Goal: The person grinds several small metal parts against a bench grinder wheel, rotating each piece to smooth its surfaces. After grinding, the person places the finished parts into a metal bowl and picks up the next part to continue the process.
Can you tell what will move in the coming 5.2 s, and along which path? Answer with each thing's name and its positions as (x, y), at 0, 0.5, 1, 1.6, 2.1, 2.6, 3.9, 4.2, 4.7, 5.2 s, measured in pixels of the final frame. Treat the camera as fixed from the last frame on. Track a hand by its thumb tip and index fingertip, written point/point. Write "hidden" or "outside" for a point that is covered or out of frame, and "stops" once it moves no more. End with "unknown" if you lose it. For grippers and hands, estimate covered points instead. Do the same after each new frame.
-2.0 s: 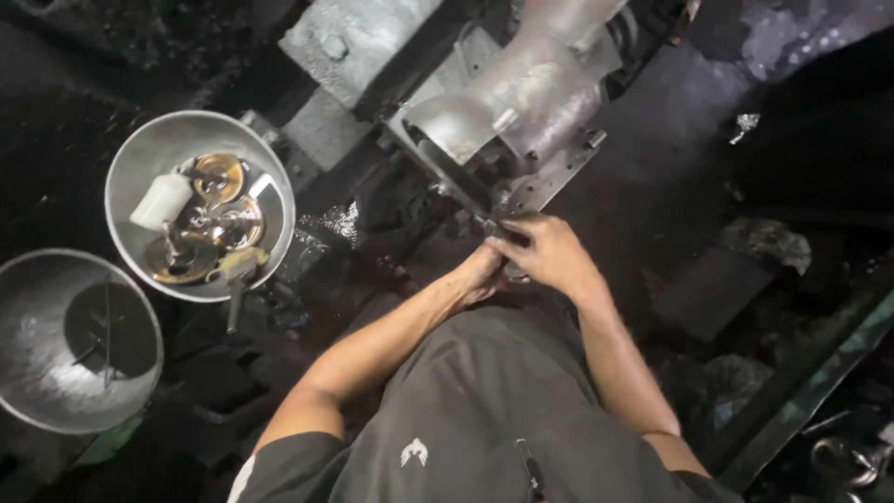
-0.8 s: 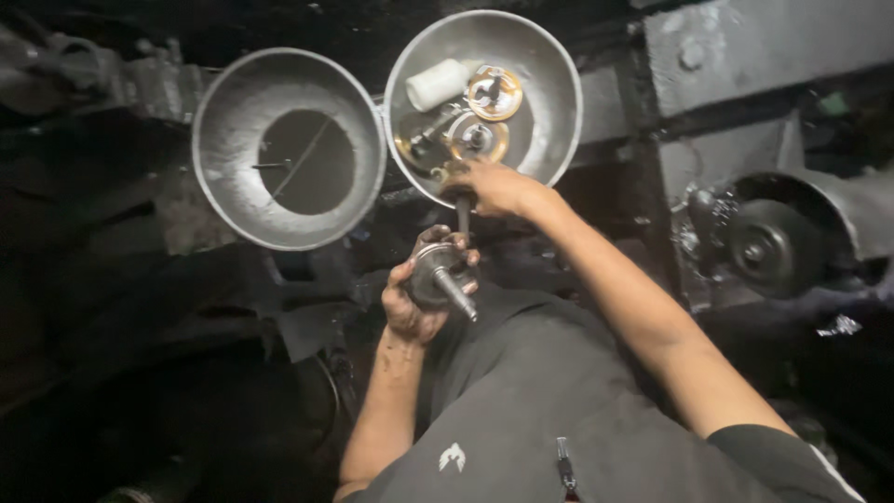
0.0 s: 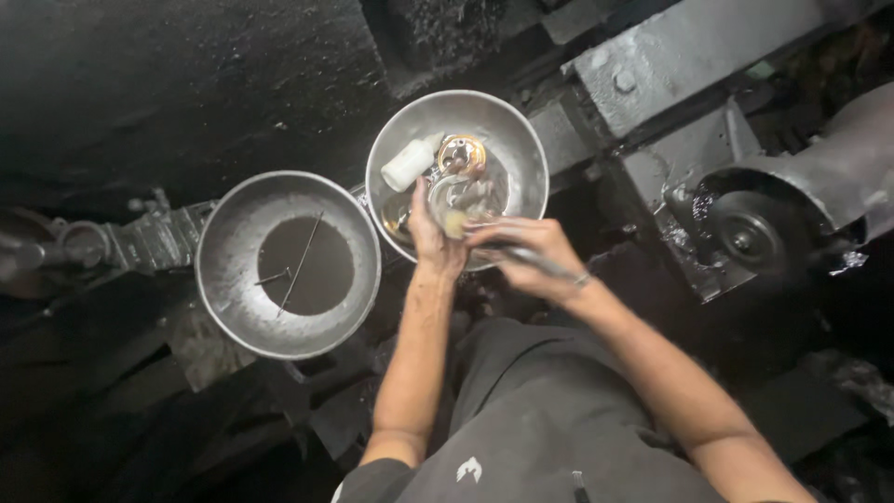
steel crankshaft half (disc with shaft): (458, 203) (480, 216) (473, 220) (480, 213) (472, 205) (489, 206) (460, 207) (475, 223) (429, 239) (297, 294)
dark-handled cleaning brush: (510, 249) (521, 150) (535, 150) (540, 166) (549, 232) (516, 191) (542, 224) (565, 204) (545, 199) (511, 229)
left hand: (437, 176)/(467, 174) (456, 183)/(480, 176) (449, 187)/(476, 177) (447, 182)/(471, 166) (424, 197)/(455, 166) (453, 197)/(496, 174) (428, 190)/(447, 169) (453, 193)/(463, 187) (403, 213)/(404, 204) (296, 284)/(263, 270)
right hand: (484, 250)/(478, 235) (508, 185)/(501, 159) (498, 175)/(504, 161) (515, 169)/(529, 161) (516, 234)/(528, 224) (498, 193)/(502, 185) (528, 224)/(521, 216) (538, 203)/(543, 196) (530, 210)/(532, 193) (509, 284)/(493, 233)

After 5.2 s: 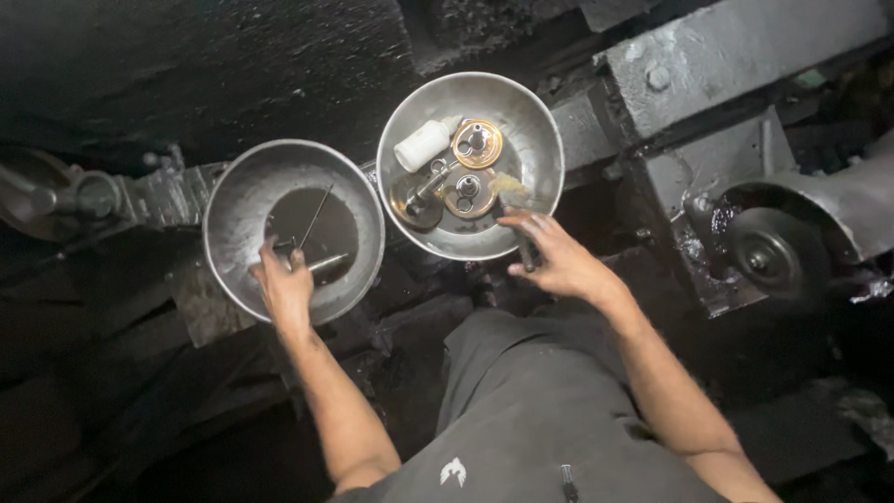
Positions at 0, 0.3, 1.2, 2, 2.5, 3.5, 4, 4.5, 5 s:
steel crankshaft half (disc with shaft): (300, 263) (306, 266) (297, 252) (315, 223) stops
dark-handled cleaning brush: (518, 219) (509, 220) (514, 222) (488, 208) stops
oily crankshaft half with ring boss: (476, 142) (476, 142) (476, 142) (476, 142) (483, 140) (462, 152) (417, 166) (441, 167) (447, 164)
left hand: (300, 252)/(269, 235) (308, 262)/(283, 252) (301, 236)/(268, 236) (370, 210)/(353, 192) (492, 110)/(454, 120) (449, 179)/(459, 171) (428, 197)/(431, 162) (446, 180)/(449, 182) (447, 180)/(455, 175)
right hand: (511, 275)/(500, 222) (497, 271)/(494, 225) (512, 273)/(509, 235) (598, 293)/(583, 268) (618, 308)/(603, 288) (590, 296)/(577, 286) (578, 298)/(565, 290) stops

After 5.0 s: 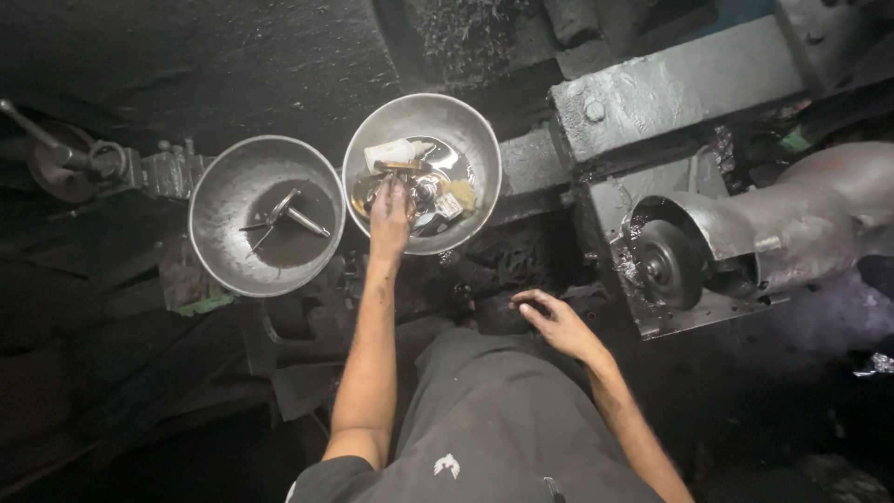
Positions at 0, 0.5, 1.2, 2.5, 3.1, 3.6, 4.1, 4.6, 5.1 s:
oily crankshaft half with ring boss: (400, 169) (397, 168) (435, 207) (619, 338) (689, 329) (666, 319) (639, 320) (616, 319) (632, 312)
left hand: (398, 182)/(410, 181) (393, 188)/(406, 183) (445, 231)/(443, 202) (616, 340)/(622, 328) (664, 324)/(674, 314) (648, 320)/(659, 313) (623, 326)/(632, 321) (598, 320)/(609, 304) (612, 312)/(626, 303)
right hand: (522, 310)/(515, 303) (524, 309)/(516, 303) (517, 302)/(508, 290) (596, 359)/(635, 320) (665, 336)/(697, 300) (644, 329)/(682, 286) (623, 336)/(649, 305) (600, 336)/(593, 314) (623, 323)/(607, 305)

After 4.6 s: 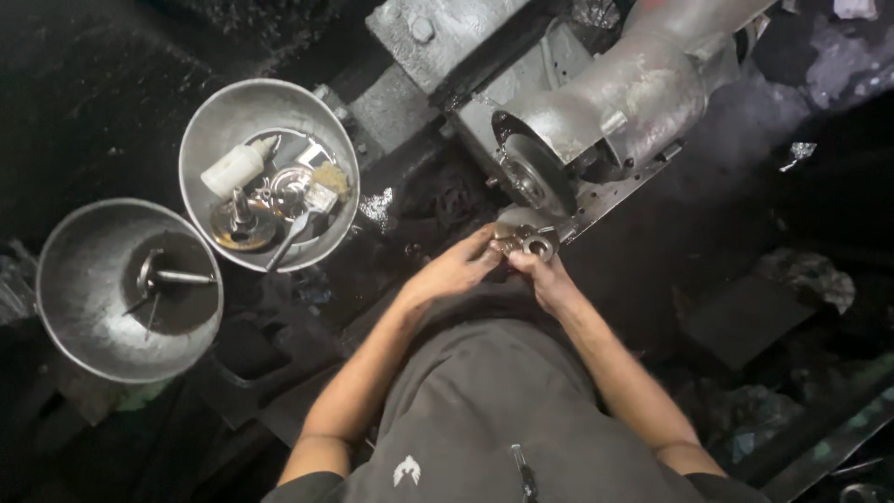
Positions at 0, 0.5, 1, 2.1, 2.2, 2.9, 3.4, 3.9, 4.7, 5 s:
oily crankshaft half with ring boss: (525, 236) (537, 223) (566, 236) (534, 222) (537, 223) (564, 226) (570, 252) (545, 222) (592, 244) (577, 225)
left hand: (504, 248)/(512, 226) (514, 234)/(529, 216) (546, 243)/(555, 224) (521, 230)/(523, 209) (525, 228)/(528, 210) (553, 225)/(558, 219) (534, 253)/(567, 243) (535, 217)/(556, 211) (556, 249)/(570, 243) (546, 230)/(559, 234)
right hand: (517, 258)/(506, 239) (531, 238)/(513, 225) (555, 251)/(541, 237) (536, 238)/(511, 233) (537, 235)/(512, 233) (562, 233)/(547, 224) (575, 264)/(563, 244) (565, 229)/(541, 221) (566, 264)/(580, 231) (556, 245)/(575, 191)

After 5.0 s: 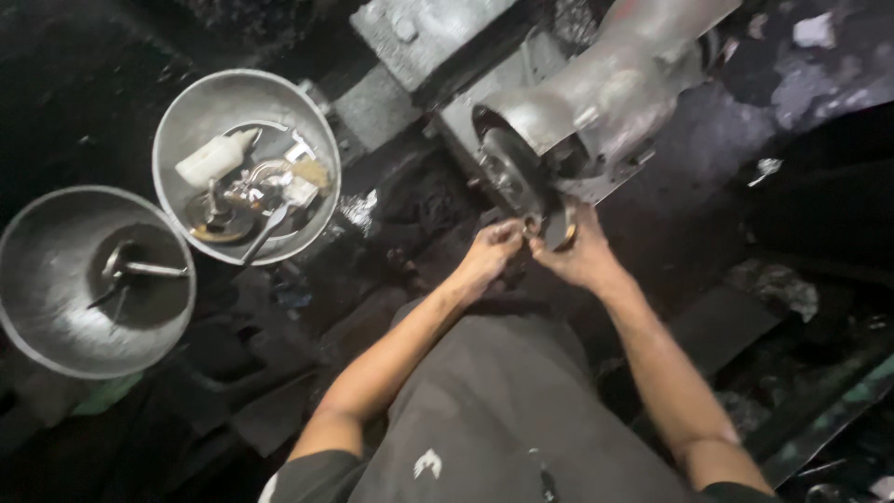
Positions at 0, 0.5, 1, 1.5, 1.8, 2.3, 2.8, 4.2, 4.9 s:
oily crankshaft half with ring boss: (555, 225) (559, 228) (561, 260) (544, 218) (529, 228) (525, 224) (525, 219) (539, 219) (534, 269)
left hand: (524, 230)/(537, 234) (538, 218)/(551, 220) (534, 237)/(544, 245) (516, 226)/(531, 210) (502, 235)/(510, 218) (516, 226)/(533, 226) (516, 218)/(527, 223) (522, 225)/(536, 210) (506, 293)/(525, 247)
right hand: (534, 245)/(552, 192) (536, 242)/(565, 205) (534, 258)/(557, 231) (523, 235)/(528, 215) (514, 246)/(514, 226) (528, 231)/(519, 216) (526, 225)/(519, 216) (570, 214)/(547, 211) (579, 251)/(542, 243)

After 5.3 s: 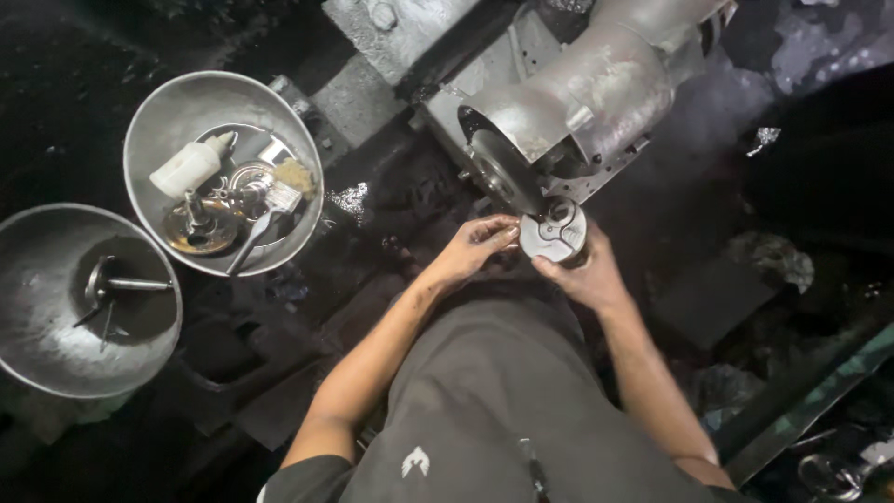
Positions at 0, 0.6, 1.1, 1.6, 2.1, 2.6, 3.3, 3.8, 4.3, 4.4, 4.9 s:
oily crankshaft half with ring boss: (552, 231) (547, 214) (561, 239) (543, 234) (532, 214) (546, 251) (536, 216) (544, 233) (547, 240) (544, 236) (524, 212)
left hand: (517, 237)/(529, 228) (519, 209)/(524, 198) (524, 243)/(532, 234) (526, 233)/(535, 241) (520, 204)/(535, 198) (524, 265)/(525, 246) (516, 214)/(527, 209) (522, 237)/(523, 230) (530, 241)/(526, 230) (527, 237)/(525, 227) (501, 197)/(517, 199)
right hand: (536, 261)/(549, 215) (532, 237)/(536, 192) (548, 269)/(565, 221) (575, 238)/(537, 229) (555, 227)/(554, 235) (584, 257)/(539, 240) (570, 218)/(543, 213) (571, 242)/(542, 225) (573, 241)/(532, 228) (573, 237)/(535, 225) (576, 206)/(536, 222)

